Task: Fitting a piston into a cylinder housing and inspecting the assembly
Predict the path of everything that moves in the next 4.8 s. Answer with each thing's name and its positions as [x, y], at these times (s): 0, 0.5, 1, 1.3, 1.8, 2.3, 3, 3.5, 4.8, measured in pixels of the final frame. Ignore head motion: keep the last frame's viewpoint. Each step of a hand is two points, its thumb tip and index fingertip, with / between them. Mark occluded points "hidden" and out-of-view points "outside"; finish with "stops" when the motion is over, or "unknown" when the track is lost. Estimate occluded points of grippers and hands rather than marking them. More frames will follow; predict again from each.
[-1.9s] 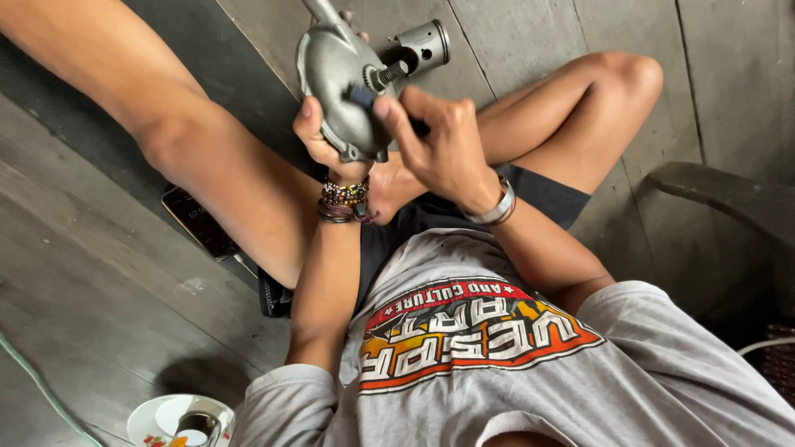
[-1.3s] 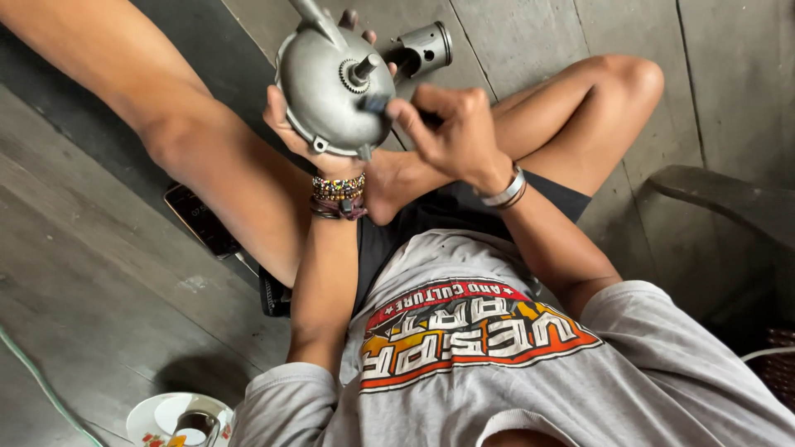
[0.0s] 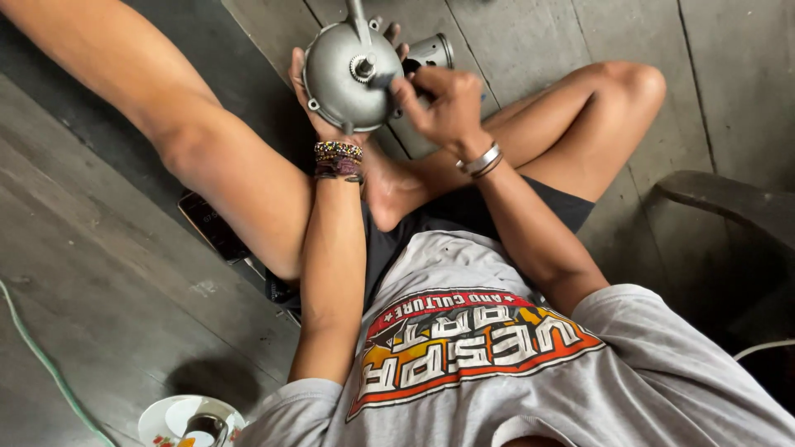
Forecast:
small dark blue toothbrush: [402, 86] [376, 117] [385, 88] [404, 82] [405, 80] [398, 92] [385, 111] [411, 83] [415, 66]
left hand: [297, 54]/[369, 22] [303, 55]/[368, 31] [306, 50]/[360, 30] [298, 53]/[342, 30] [309, 48]/[366, 25] [309, 52]/[371, 29] [289, 58]/[356, 17] [290, 72]/[354, 17] [300, 58]/[390, 12]
right hand: [397, 82]/[429, 105] [371, 113]/[403, 130] [378, 83]/[411, 107] [396, 76]/[434, 102] [392, 74]/[432, 91] [390, 89]/[415, 98] [376, 109]/[404, 115] [405, 74]/[439, 103] [415, 60]/[431, 95]

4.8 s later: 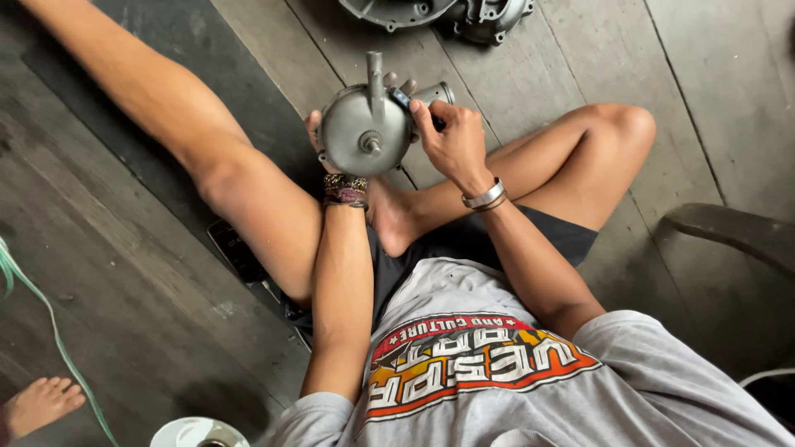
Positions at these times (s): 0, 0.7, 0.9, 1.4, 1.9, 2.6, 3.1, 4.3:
round silver metal housing with shaft and pipe: [366, 127] [365, 124] [372, 126] [371, 124] [370, 123] [362, 109] [358, 108] [355, 110]
small dark blue toothbrush: [417, 109] [419, 109] [419, 103] [416, 99] [415, 106] [415, 96] [375, 151] [364, 108]
left hand: [316, 104]/[394, 66] [315, 109]/[360, 84] [326, 110]/[359, 91] [326, 108]/[364, 89] [325, 106]/[362, 89] [316, 100]/[356, 65] stops
right hand: [417, 104]/[432, 134] [416, 102]/[441, 137] [415, 96]/[438, 130] [412, 95]/[438, 130] [412, 104]/[426, 140] [428, 103]/[437, 133] [386, 164]/[380, 154] [379, 123]/[375, 118]

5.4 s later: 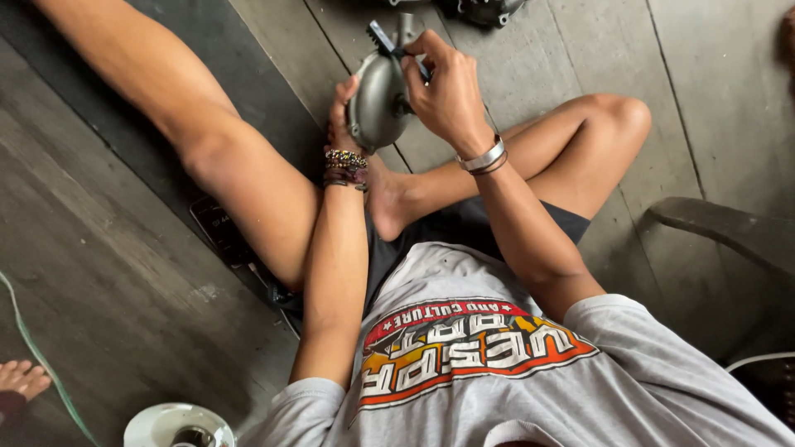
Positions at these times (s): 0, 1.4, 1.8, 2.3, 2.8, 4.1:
round silver metal housing with shaft and pipe: [379, 99] [366, 97] [358, 93] stops
small dark blue toothbrush: [399, 52] [388, 95] [385, 109] [400, 130] [412, 103] [390, 141]
left hand: [352, 80]/[363, 79] [330, 77]/[375, 41] [320, 75]/[370, 36] [301, 79]/[343, 32] [302, 76]/[351, 25] [305, 75]/[352, 38]
right hand: [407, 61]/[407, 59] [407, 104]/[397, 106] [398, 131]/[387, 130] [409, 139]/[408, 138] [417, 109]/[420, 114] [396, 153]/[393, 147]

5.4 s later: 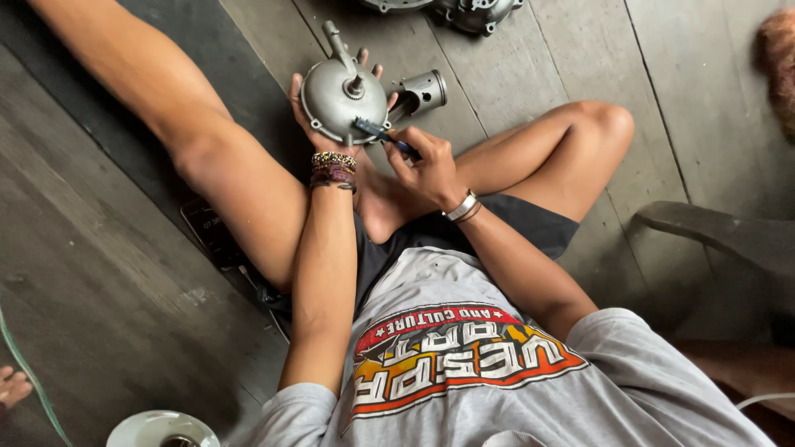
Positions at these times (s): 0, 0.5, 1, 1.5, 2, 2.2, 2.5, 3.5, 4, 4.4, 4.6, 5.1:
small dark blue toothbrush: [388, 139] [383, 138] [382, 127] [380, 131] [389, 130] [401, 117] [401, 119] [406, 110] [400, 119] [397, 127] [403, 118] [402, 87]
left hand: [298, 78]/[345, 48] [297, 74]/[350, 52] [297, 73]/[346, 54] [299, 73]/[348, 51] [301, 72]/[351, 51] [303, 72]/[352, 52] [306, 72]/[357, 50] [304, 73]/[354, 43] [307, 73]/[360, 49] [304, 75]/[362, 47] [301, 77]/[358, 43] [307, 69]/[351, 43]
right hand: [389, 145]/[393, 143] [386, 145]/[385, 139] [387, 132]/[387, 128] [383, 139]/[386, 136] [392, 135]/[396, 136] [404, 124]/[409, 126] [404, 126]/[408, 129] [410, 119]/[414, 119] [403, 125]/[409, 136] [400, 133]/[404, 137] [408, 120]/[409, 129] [405, 91]/[411, 95]

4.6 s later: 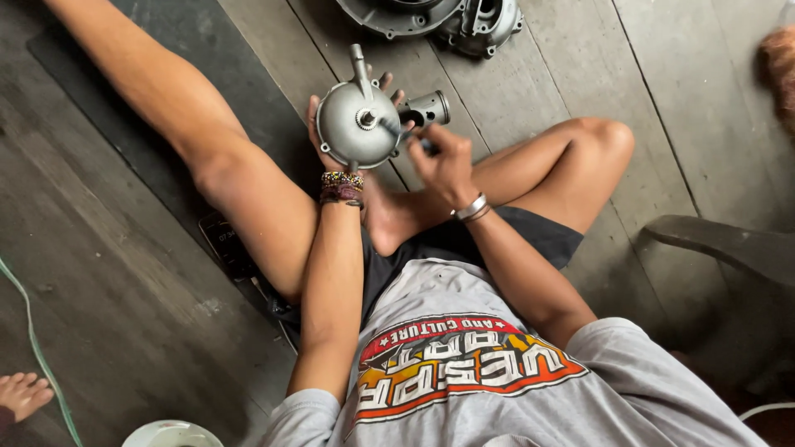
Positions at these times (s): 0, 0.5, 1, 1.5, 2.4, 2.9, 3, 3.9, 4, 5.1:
small dark blue toothbrush: [409, 135] [408, 107] [413, 115] [413, 113] [405, 140] [397, 144] [392, 151] [401, 157] [402, 156] [396, 142]
left hand: [313, 99]/[367, 68] [319, 91]/[360, 68] [315, 108]/[371, 75] [306, 96]/[371, 65] [307, 97]/[342, 70] [294, 101]/[355, 67] [295, 102]/[358, 68] [308, 96]/[360, 72] [310, 93]/[361, 71] [325, 97]/[369, 73]
right hand: [413, 137]/[415, 146] [410, 111]/[417, 114] [419, 120]/[422, 121] [418, 121]/[421, 122] [408, 148]/[415, 151] [402, 151]/[405, 151] [391, 156]/[400, 157] [394, 162]/[412, 166] [396, 159]/[414, 166] [393, 141]/[418, 164]

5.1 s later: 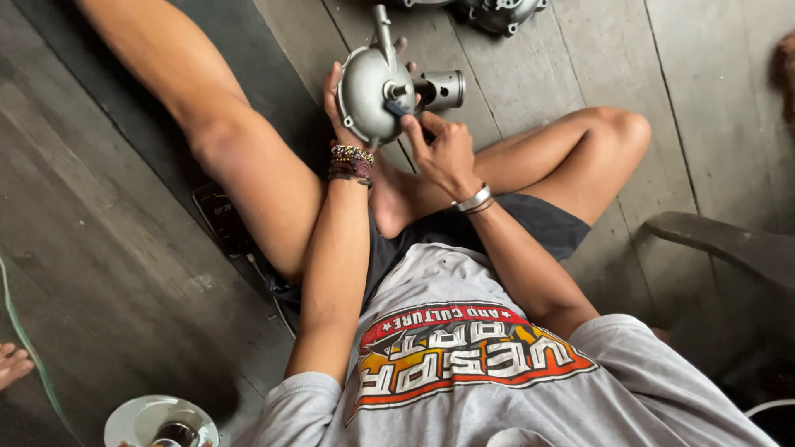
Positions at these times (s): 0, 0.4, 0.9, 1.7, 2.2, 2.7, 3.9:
round silver metal housing with shaft and pipe: [375, 92] [376, 94] [377, 98] [387, 115] [390, 118] [390, 116] [388, 106]
small dark blue toothbrush: [409, 120] [411, 120] [421, 114] [432, 122] [421, 122] [435, 112] [425, 82]
left hand: [336, 66]/[383, 42] [333, 65]/[391, 43] [336, 66]/[388, 50] [360, 74]/[359, 90] [376, 76]/[400, 83] [369, 79]/[399, 76] [364, 75]/[381, 74]
right hand: [406, 118]/[429, 144] [410, 119]/[432, 144] [422, 113]/[444, 148] [422, 118]/[453, 129] [415, 120]/[447, 122] [425, 113]/[447, 114] [417, 76]/[447, 109]

